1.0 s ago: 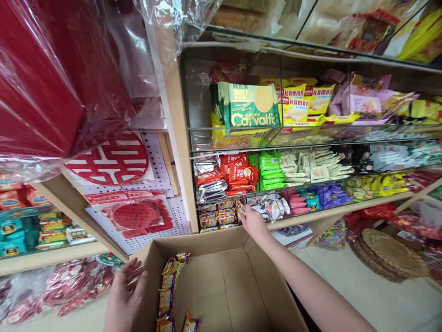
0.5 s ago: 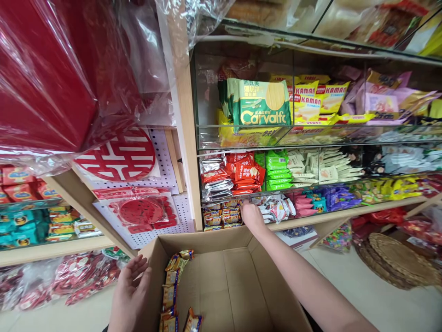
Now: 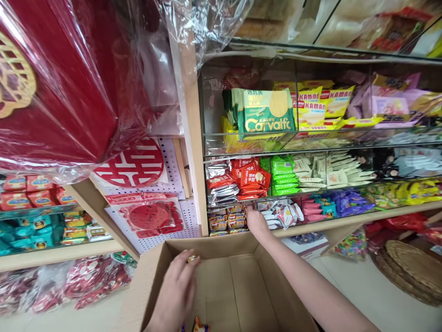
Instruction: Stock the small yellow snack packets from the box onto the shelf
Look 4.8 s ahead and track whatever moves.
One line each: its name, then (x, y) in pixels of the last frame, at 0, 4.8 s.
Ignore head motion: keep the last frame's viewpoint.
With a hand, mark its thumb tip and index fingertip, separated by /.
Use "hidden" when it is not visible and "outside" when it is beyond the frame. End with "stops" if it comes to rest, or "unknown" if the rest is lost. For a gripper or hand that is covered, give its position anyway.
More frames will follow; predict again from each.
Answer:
right hand: (252, 214)/(248, 212) (232, 227)/(229, 229)

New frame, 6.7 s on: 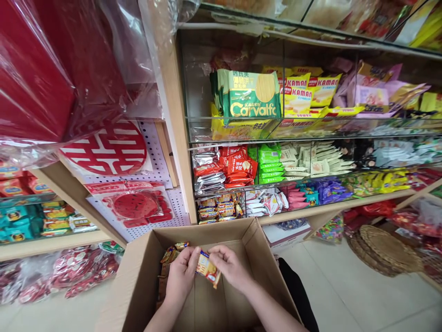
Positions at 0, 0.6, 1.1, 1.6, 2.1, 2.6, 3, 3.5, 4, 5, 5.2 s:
small yellow snack packet: (209, 268) (209, 260) (214, 204) (212, 205) (211, 206) (219, 207) (217, 203) (220, 203) (220, 209) (212, 208) (221, 207)
left hand: (201, 250)/(201, 258) (205, 266)/(208, 255) (157, 257)/(147, 238) (156, 257)/(148, 237) (156, 257)/(148, 238) (197, 231)/(203, 222) (221, 221)/(215, 227) (225, 221)/(218, 227) (223, 224)/(214, 223) (216, 224)/(210, 223) (217, 225)/(213, 219)
right hand: (211, 250)/(212, 257) (214, 262)/(212, 249) (215, 207)/(216, 202) (209, 206)/(210, 201) (210, 208)/(212, 204) (220, 213)/(221, 210) (216, 207)/(216, 205) (218, 206)/(217, 205) (224, 215)/(220, 209) (217, 216)/(215, 214) (228, 216)/(225, 217)

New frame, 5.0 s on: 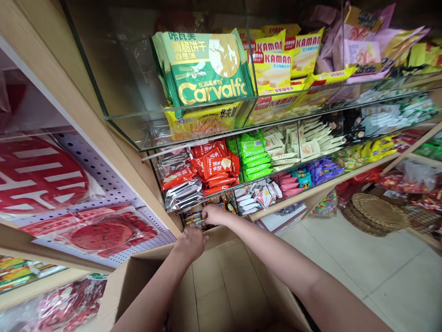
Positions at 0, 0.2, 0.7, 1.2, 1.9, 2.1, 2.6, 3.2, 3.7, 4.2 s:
small yellow snack packet: (200, 219) (210, 215) (211, 214) hidden hidden hidden hidden hidden hidden hidden
left hand: (206, 236)/(200, 235) (208, 237)/(203, 230) (208, 225)/(204, 232) (209, 226)/(205, 222) (184, 325)/(191, 315) outside (203, 302)/(206, 306) (188, 292)/(201, 289) (187, 298)/(199, 315) (176, 298)/(192, 288)
right hand: (207, 225)/(205, 223) (220, 223)/(217, 224) (221, 221)/(219, 221) (223, 216)/(221, 217) (213, 250)/(215, 253) (215, 307)/(217, 309) (206, 284)/(207, 283) (219, 265)/(219, 282) (218, 269)/(222, 286) (221, 267)/(227, 284)

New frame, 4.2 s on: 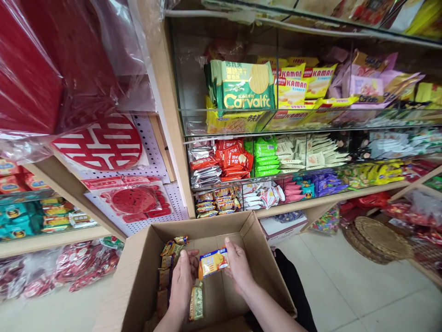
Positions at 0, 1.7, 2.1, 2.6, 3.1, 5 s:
small yellow snack packet: (213, 262) (227, 201) (231, 203) (224, 203) (228, 200) hidden
left hand: (189, 250)/(199, 251) (217, 279)/(219, 279) (216, 286)/(221, 286) (215, 290)/(220, 287) (214, 292)/(220, 289) unknown
right hand: (226, 237)/(228, 253) (232, 205)/(228, 197) (233, 203)/(230, 195) (229, 205)/(228, 200) (230, 201)/(225, 198) (225, 309)/(218, 298)

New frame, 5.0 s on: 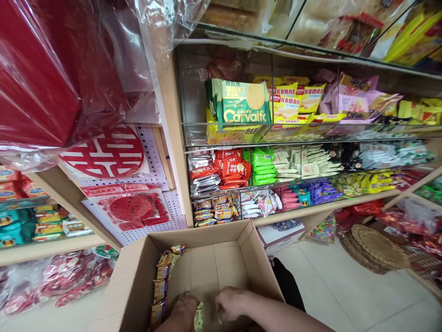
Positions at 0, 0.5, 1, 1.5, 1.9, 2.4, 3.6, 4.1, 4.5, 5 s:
small yellow snack packet: hidden (207, 261) (208, 271) (208, 270) (208, 263) (208, 262) (217, 211) hidden hidden hidden
right hand: (224, 325)/(216, 313) (210, 258)/(209, 264) (209, 271)/(210, 274) (210, 266)/(210, 267) (211, 269)/(210, 261) (215, 257)/(216, 256) (220, 214)/(217, 207) (206, 213)/(208, 210) (206, 214)/(206, 209) (206, 208)/(205, 206)

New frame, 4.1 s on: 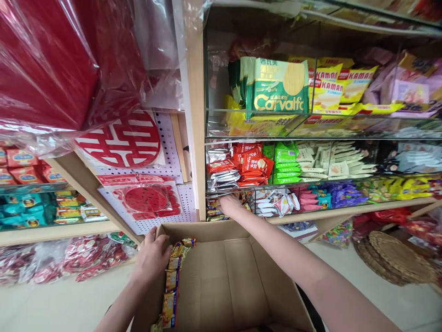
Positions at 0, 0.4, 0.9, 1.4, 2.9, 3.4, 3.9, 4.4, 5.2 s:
small yellow snack packet: (188, 243) (188, 243) (188, 243) (188, 243) (195, 243) (224, 244) (227, 247) (226, 255) hidden
left hand: (169, 244)/(169, 238) (168, 245)/(169, 238) (167, 245)/(168, 239) (168, 245)/(168, 240) (189, 245)/(194, 244) (219, 245)/(218, 243) (217, 246)/(219, 246) (223, 252)/(220, 249) (213, 273)/(210, 272)
right hand: (218, 207)/(220, 205) (218, 208)/(217, 203) (218, 202)/(217, 200) (218, 201)/(216, 197) (240, 275)/(238, 271) (230, 241)/(227, 247) (237, 237)/(234, 238) (227, 251)/(224, 248) (237, 200)/(231, 197)

